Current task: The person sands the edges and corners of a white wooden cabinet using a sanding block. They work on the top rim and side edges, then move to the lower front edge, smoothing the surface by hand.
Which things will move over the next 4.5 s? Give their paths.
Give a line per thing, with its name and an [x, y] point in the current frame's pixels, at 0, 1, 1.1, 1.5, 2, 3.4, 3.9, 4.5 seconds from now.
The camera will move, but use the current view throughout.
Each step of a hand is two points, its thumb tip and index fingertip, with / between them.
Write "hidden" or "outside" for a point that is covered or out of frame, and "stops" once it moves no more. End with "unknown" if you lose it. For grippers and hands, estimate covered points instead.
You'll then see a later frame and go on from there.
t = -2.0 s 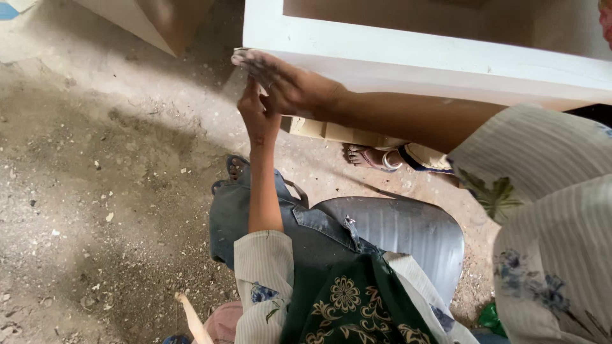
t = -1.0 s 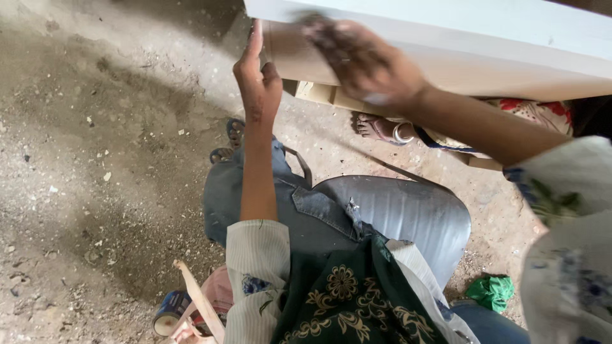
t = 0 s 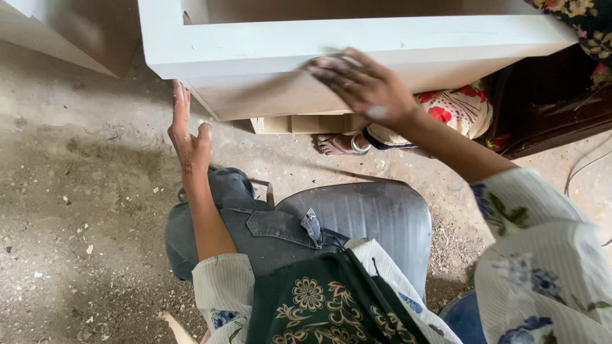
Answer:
small piece of sandpaper: [325, 60] [282, 54] [341, 59] [267, 54] [226, 54] [396, 56] [417, 55] [358, 61]
left hand: [205, 122]/[172, 77] [208, 124]/[174, 78] [208, 121]/[171, 81] [207, 116]/[176, 79] [210, 118]/[176, 75] [329, 61]/[315, 28] [320, 58]/[322, 30] [311, 57]/[321, 28]
right hand: [348, 65]/[318, 56] [318, 82]/[291, 65] [352, 93]/[329, 67] [318, 72]/[288, 65] [268, 71]/[244, 63] [394, 54]/[414, 52] [394, 56]/[424, 54] [340, 70]/[368, 56]

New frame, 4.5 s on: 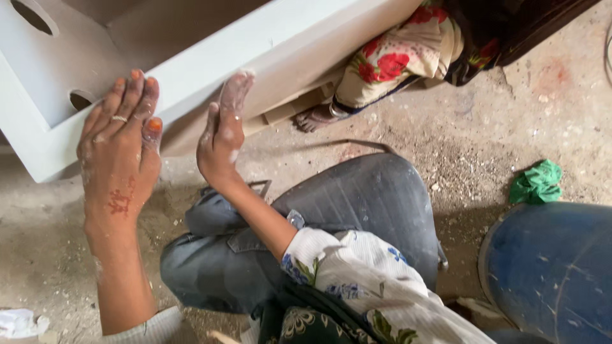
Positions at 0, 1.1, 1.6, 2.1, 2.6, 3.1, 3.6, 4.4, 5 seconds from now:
small piece of sandpaper: [239, 80] [214, 88] [240, 73] [244, 71] [264, 62] [296, 36] [312, 26] hidden hidden
left hand: [158, 117]/[154, 79] [152, 116]/[148, 73] [155, 117]/[145, 73] [153, 114]/[143, 76] [151, 116]/[144, 82] [151, 119]/[140, 80] [151, 117]/[142, 81] [151, 120]/[140, 82] [147, 121]/[137, 87]
right hand: [227, 97]/[243, 73] [204, 105]/[212, 76] [233, 85]/[255, 58] [240, 78]/[262, 55] [255, 74]/[277, 57] [286, 59]/[309, 32] [313, 37]/[329, 21] [337, 26]/[339, 12] [359, 20]/[371, 8]

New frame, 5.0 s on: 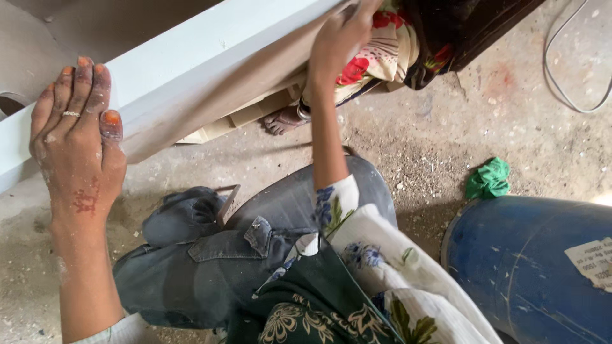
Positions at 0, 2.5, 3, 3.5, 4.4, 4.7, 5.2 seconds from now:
left hand: [109, 103]/[97, 66] [119, 111]/[97, 65] [116, 108]/[92, 67] [120, 106]/[97, 65] [118, 137]/[102, 75] [121, 129]/[105, 66] [134, 162]/[97, 118]

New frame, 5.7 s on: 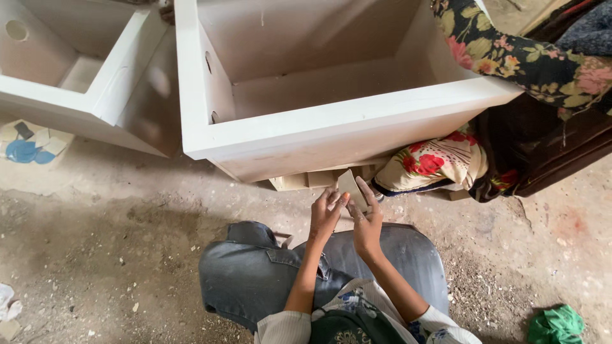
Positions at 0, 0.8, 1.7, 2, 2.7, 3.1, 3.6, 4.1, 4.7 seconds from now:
small piece of sandpaper: [350, 188] [320, 190] [342, 161] [313, 179] [336, 189] [351, 188] [353, 152] [329, 129] [352, 118]
left hand: [348, 194]/[342, 185] [323, 195]/[312, 189] [340, 158]/[336, 163] [305, 159]/[320, 159] [336, 187]/[331, 189] [349, 187]/[343, 186] [268, 155]/[270, 155] [228, 161]/[218, 148] [215, 160]/[195, 154]
right hand: [349, 204]/[358, 180] [399, 232]/[405, 217] [410, 220]/[415, 221] [409, 222]/[416, 225] [418, 226]/[424, 230] [372, 200]/[371, 190] [354, 148]/[361, 136] [327, 135]/[327, 130] [358, 134]/[349, 112]

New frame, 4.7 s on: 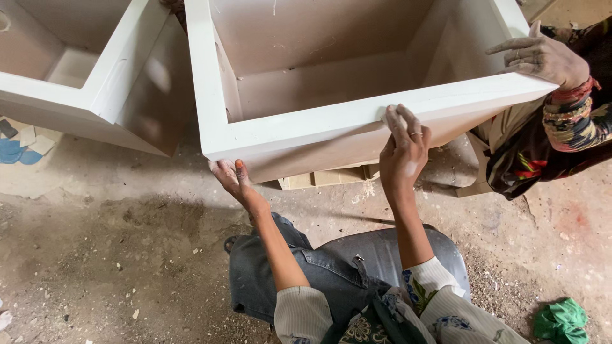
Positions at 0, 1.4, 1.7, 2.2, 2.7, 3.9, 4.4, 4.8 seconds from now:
small piece of sandpaper: [392, 117] [377, 109] [378, 111] [383, 107] [360, 111] [316, 118] [382, 104] [358, 115]
left hand: [238, 163]/[211, 154] [244, 161]/[212, 159] [246, 162]/[210, 158] [233, 170]/[210, 169] [244, 170]/[209, 166] [243, 169]/[219, 159] [239, 168]/[214, 159] [250, 169]/[222, 158]
right hand: [398, 134]/[391, 110] [383, 127]/[374, 103] [384, 133]/[373, 106] [384, 131]/[375, 102] [359, 120]/[359, 107] [331, 133]/[315, 121] [382, 115]/[367, 100] [368, 128]/[348, 116]

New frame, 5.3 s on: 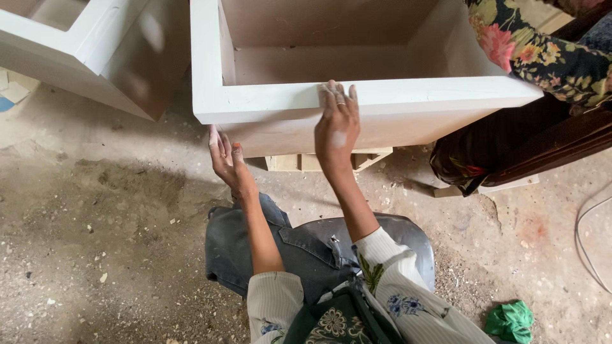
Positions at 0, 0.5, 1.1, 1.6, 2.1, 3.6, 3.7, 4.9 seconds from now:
small piece of sandpaper: [327, 94] [336, 106] [345, 119] [321, 118] hidden hidden hidden hidden
left hand: [240, 144]/[213, 131] [337, 127]/[349, 80] [335, 113]/[343, 88] [327, 114]/[319, 85] [319, 106]/[313, 79] [329, 109]/[322, 91] [318, 111]/[312, 93] [349, 105]/[338, 81]
right hand: [335, 102]/[328, 89] [351, 117]/[343, 86] [394, 67]/[400, 83] [392, 61]/[397, 73] [392, 63]/[394, 73] stops

